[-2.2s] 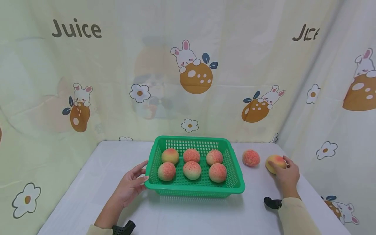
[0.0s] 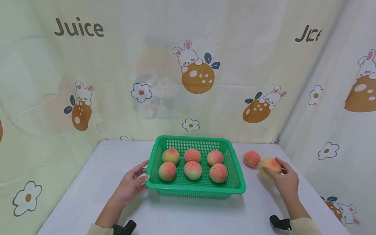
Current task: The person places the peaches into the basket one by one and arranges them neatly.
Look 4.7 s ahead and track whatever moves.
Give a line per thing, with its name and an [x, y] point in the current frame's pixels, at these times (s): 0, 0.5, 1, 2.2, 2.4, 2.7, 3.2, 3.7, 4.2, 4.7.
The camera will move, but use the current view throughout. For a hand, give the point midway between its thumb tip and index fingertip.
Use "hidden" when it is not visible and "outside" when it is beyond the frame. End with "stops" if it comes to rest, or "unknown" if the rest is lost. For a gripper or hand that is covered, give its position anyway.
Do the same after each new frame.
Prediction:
yellow peach with red blush: [270, 168] [262, 168] [257, 166] [234, 167] [230, 167] [225, 168] [216, 167] [208, 168] [200, 170] [193, 172]
right hand: [274, 161] [266, 159] [261, 159] [238, 160] [234, 160] [229, 160] [221, 160] [213, 161] [204, 163] [197, 166]

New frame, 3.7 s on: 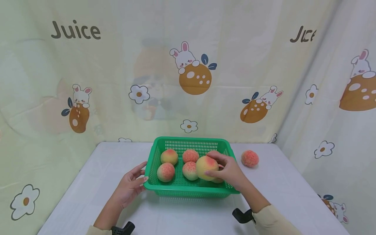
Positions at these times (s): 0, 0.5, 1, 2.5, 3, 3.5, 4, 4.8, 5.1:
yellow peach with red blush: [207, 168] [198, 170] [192, 172] [180, 179] stops
right hand: [211, 161] [202, 163] [196, 166] [183, 173] [184, 173] [193, 169] [209, 159] [244, 144] [254, 144]

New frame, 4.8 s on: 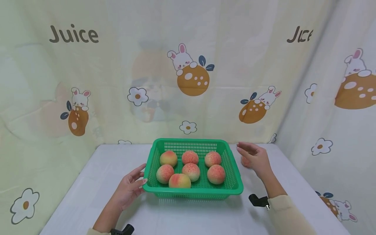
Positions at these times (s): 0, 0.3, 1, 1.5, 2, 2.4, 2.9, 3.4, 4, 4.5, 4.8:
pink speckled peach: [248, 160] [248, 160] [249, 159] [249, 159] [250, 160] [249, 161] [249, 163] [249, 166] stops
right hand: [243, 145] [253, 145] [254, 150] [252, 152] [252, 153] [252, 154] [252, 156] [251, 158] stops

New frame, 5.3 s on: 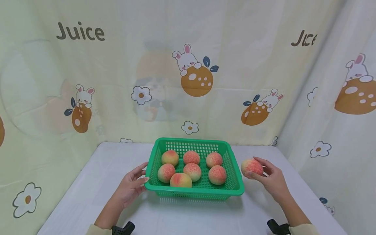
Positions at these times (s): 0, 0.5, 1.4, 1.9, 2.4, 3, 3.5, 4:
pink speckled peach: [252, 168] [251, 168] [233, 169] [225, 169] [217, 171] [209, 174] [206, 179] [205, 185]
right hand: [255, 162] [254, 162] [236, 164] [229, 163] [222, 164] [211, 169] [208, 173] [208, 175]

